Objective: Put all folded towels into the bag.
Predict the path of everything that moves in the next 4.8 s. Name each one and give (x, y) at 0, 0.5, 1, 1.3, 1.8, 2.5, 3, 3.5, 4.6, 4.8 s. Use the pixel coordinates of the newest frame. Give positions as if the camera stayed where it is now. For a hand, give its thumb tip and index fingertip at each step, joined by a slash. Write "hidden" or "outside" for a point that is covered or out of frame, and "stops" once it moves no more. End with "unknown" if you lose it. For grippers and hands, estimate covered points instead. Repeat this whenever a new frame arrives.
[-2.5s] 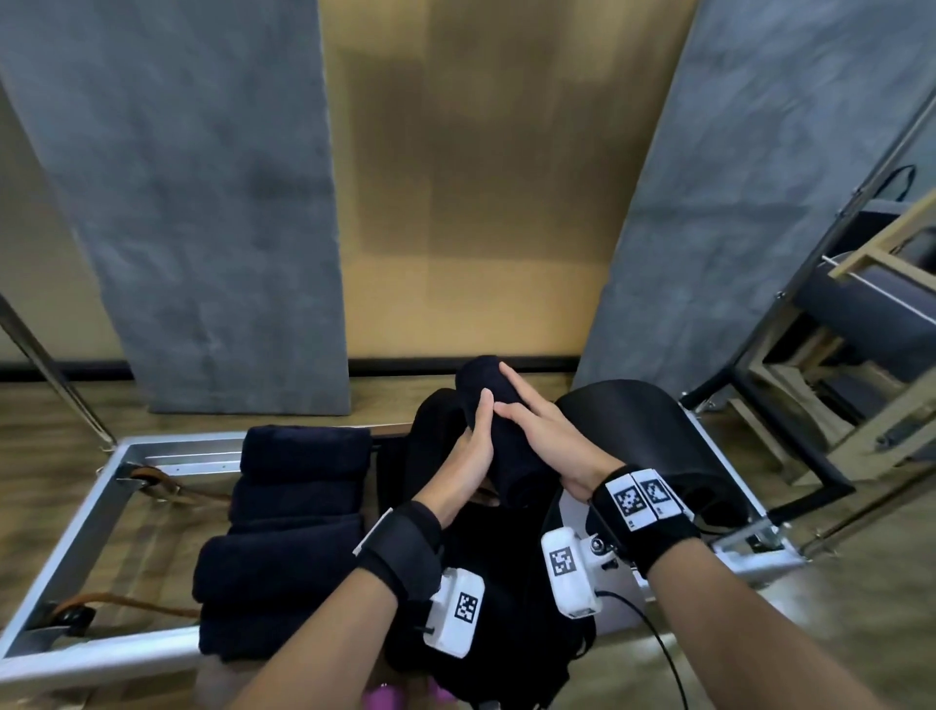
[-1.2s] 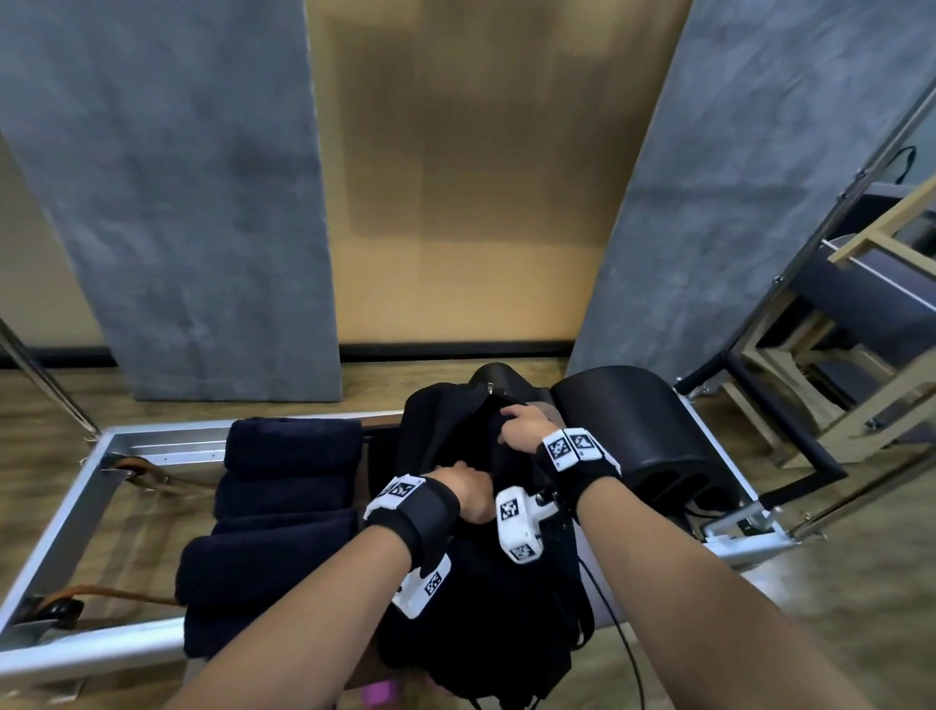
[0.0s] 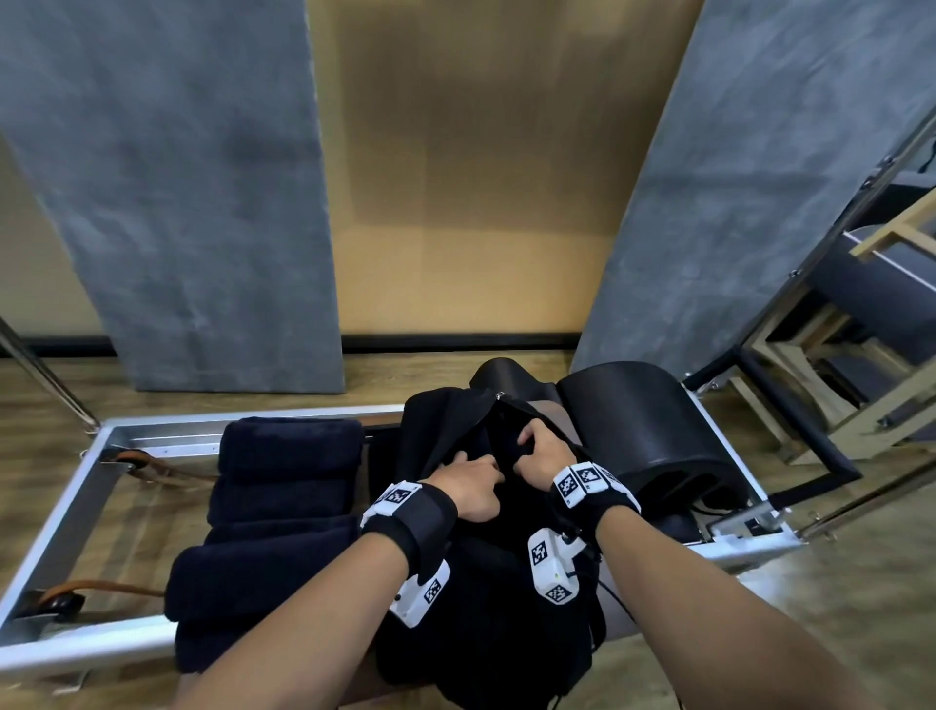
black backpack: (490, 556) (490, 554) (483, 540) (484, 535) (485, 543) (486, 547) (488, 552) (460, 609) stops
rolled navy towel: (256, 575) (256, 575) (256, 575) (256, 575) (256, 575) (256, 575) (256, 575) (256, 575) (242, 538) (314, 496)
left hand: (483, 496)/(501, 489) (491, 508)/(498, 504) (501, 594)/(526, 597) (506, 608)/(534, 610) (498, 601)/(514, 599) (515, 619)/(535, 621) (521, 621)/(530, 630) (449, 565)/(477, 573) (232, 500)/(296, 487) (299, 459)/(364, 449)
right hand: (528, 468)/(526, 447) (527, 467)/(528, 423) (518, 446)/(517, 410) (535, 443)/(536, 412) (537, 485)/(530, 439) (524, 469)/(527, 431) (515, 488)/(516, 444) (446, 412)/(454, 404) (255, 549)/(287, 517) (333, 509)/(372, 442)

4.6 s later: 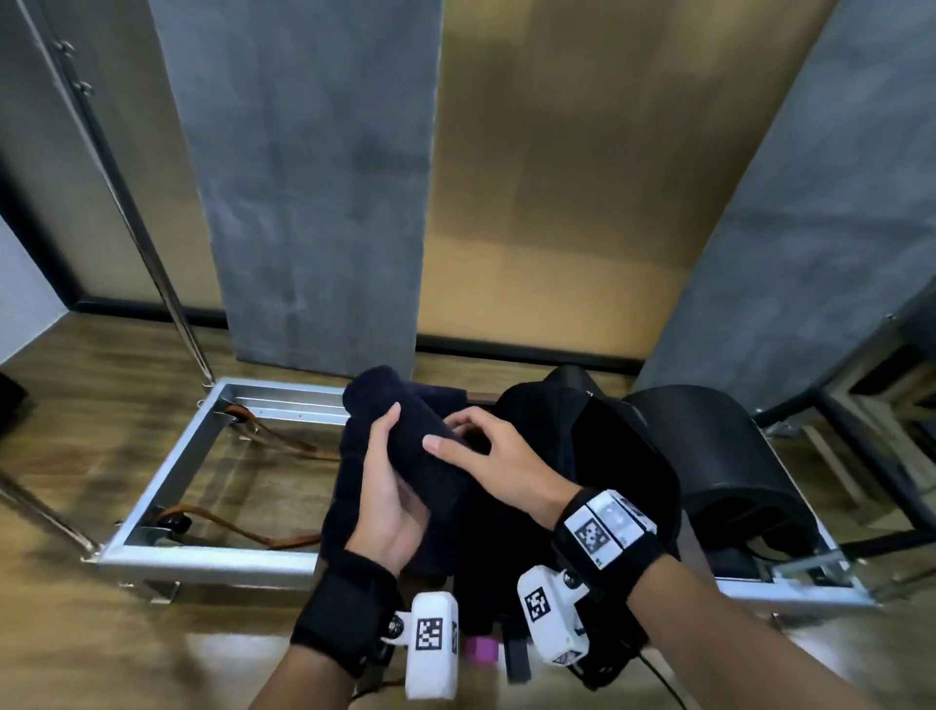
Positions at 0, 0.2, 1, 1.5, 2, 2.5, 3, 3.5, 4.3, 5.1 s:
black backpack: (563, 512) (563, 512) (584, 524) (567, 511) (564, 505) (567, 504) (561, 524) (561, 524) (561, 524) (591, 522)
rolled navy towel: (409, 439) (469, 414) (641, 517) (610, 540) hidden hidden hidden hidden hidden hidden
rolled navy towel: (344, 537) (344, 537) (344, 537) (344, 537) (344, 537) (344, 537) (344, 537) (381, 539) (521, 431) (620, 520)
left hand: (409, 408)/(442, 414) (466, 382)/(504, 389) (590, 529)/(561, 527) (607, 597)/(592, 591) (607, 573)/(608, 568) (596, 569)/(592, 565) (456, 502)/(465, 528) (393, 537)/(390, 555) (509, 406)/(542, 415) (591, 473)/(553, 503)
right hand: (429, 442)/(440, 431) (495, 418)/(508, 386) (630, 498)/(656, 510) (587, 531)/(597, 526) (602, 546)/(608, 543) (597, 549)/(601, 542) (495, 455)/(494, 466) (424, 575)/(429, 533) (530, 405)/(499, 436) (595, 481)/(605, 518)

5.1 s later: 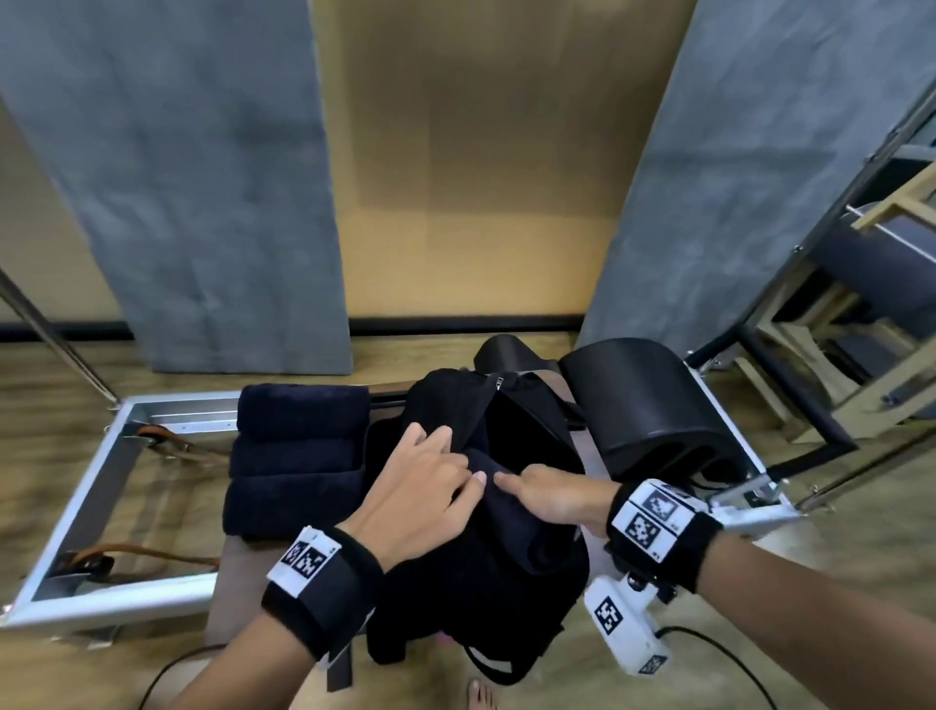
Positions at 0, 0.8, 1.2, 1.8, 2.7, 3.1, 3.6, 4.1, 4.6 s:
black backpack: (480, 527) (468, 538) (467, 536) (427, 535) (427, 535) (486, 531) (488, 520) (485, 496) (480, 497)
rolled navy towel: (292, 504) (292, 504) (292, 504) (287, 503) (372, 426) (549, 437) (503, 463) (466, 436) hidden
left hand: (483, 468)/(448, 506) (476, 504)/(457, 509) (456, 496)/(460, 475) (307, 520)/(315, 534) (373, 403)/(386, 396) (504, 436)/(483, 447) (452, 471)/(460, 394) (451, 464)/(463, 387) (444, 471)/(455, 389)

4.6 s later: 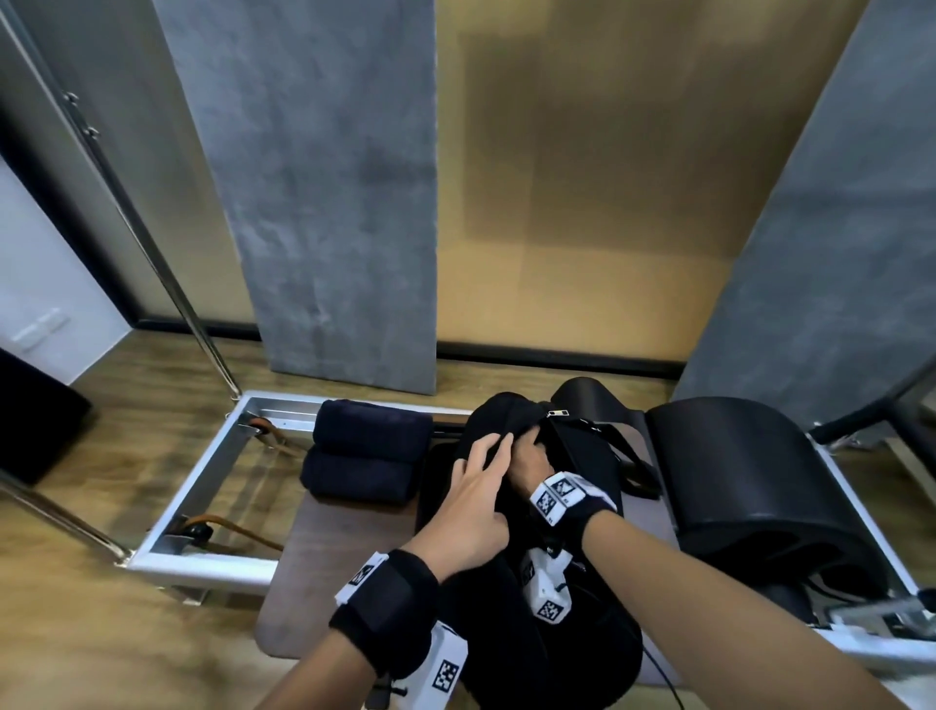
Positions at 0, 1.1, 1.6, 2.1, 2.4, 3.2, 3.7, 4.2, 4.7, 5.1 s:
black backpack: (526, 553) (526, 530) (526, 530) (526, 530) (526, 530) (530, 563) (529, 560) (537, 562) (532, 553) (530, 546)
rolled navy towel: (373, 430) (373, 430) (358, 429) (321, 414) (366, 420) (568, 528) (561, 506) (545, 457) hidden hidden
left hand: (487, 521)/(511, 436) (443, 458)/(434, 423) (338, 478)/(332, 474) (299, 399)/(337, 405) (338, 381)/(391, 390) (499, 531)/(512, 458) (492, 523)/(506, 443) (503, 524)/(517, 443) (501, 526)/(522, 439) (505, 525)/(528, 445)
right hand: (500, 444)/(536, 425) (453, 380)/(460, 389) (380, 456)/(384, 416) (313, 449)/(339, 419) (337, 414)/(379, 378) (550, 485)/(570, 499) (560, 475)/(563, 482) (538, 466)/(570, 448) (543, 468)/(557, 426) (551, 477)/(565, 442)

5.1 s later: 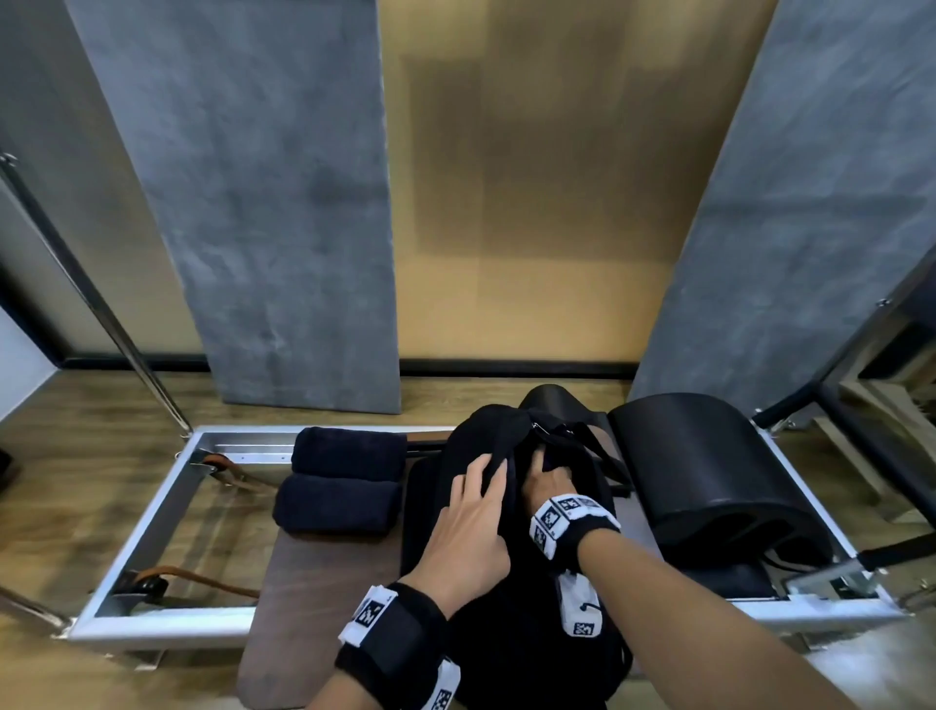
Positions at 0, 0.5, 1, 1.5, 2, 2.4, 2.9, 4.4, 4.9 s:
black backpack: (519, 556) (504, 562) (504, 562) (504, 562) (504, 562) (509, 590) (519, 586) (507, 583) (506, 581)
rolled navy towel: (336, 504) (336, 504) (308, 506) (313, 481) (517, 479) (555, 514) (546, 541) hidden hidden
left hand: (494, 538)/(510, 455) (402, 480)/(404, 471) (331, 524)/(345, 534) (330, 461)/(357, 469) (512, 443)/(559, 488) (539, 559)/(522, 594) (549, 588)/(532, 592) (548, 597)/(529, 601) (554, 594)/(537, 594)
right hand: (532, 485)/(542, 449) (460, 406)/(466, 414) (338, 549)/(357, 525) (303, 518)/(352, 518) (526, 450)/(513, 465) (541, 513)/(563, 497) (548, 592)/(579, 575) (544, 547)/(564, 538) (570, 556)/(565, 512)

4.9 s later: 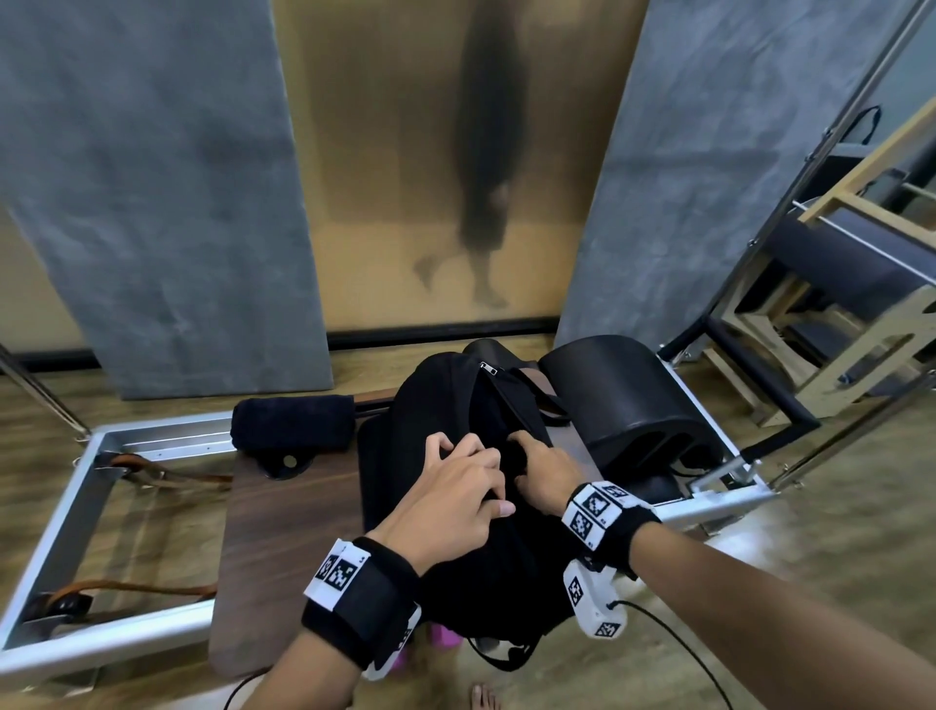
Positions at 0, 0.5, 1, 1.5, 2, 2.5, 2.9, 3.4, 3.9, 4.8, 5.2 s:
black backpack: (471, 505) (475, 512) (449, 477) (449, 477) (449, 477) (449, 477) (482, 505) (485, 500) (496, 501) (501, 497) (499, 482)
rolled navy towel: (294, 423) (294, 423) (294, 423) (283, 428) (289, 478) (416, 375) (519, 426) (489, 440) (489, 428) hidden hidden
left hand: (516, 504)/(501, 508) (520, 515)/(505, 520) (402, 443)/(408, 439) (283, 459)/(283, 455) (277, 454)/(273, 472) (408, 349)/(403, 358) (492, 453)/(479, 428) (460, 463)/(460, 417) (480, 472)/(507, 422) (454, 446)/(454, 425) (476, 371)/(468, 387)
right hand: (524, 477)/(515, 441) (512, 506)/(534, 475) (381, 378)/(385, 377) (304, 459)/(320, 436) (265, 493)/(297, 483) (397, 376)/(403, 370) (515, 426)/(515, 403) (490, 481)/(507, 446) (511, 452)/(536, 435) (511, 416)/(535, 438) (503, 392)/(518, 426)

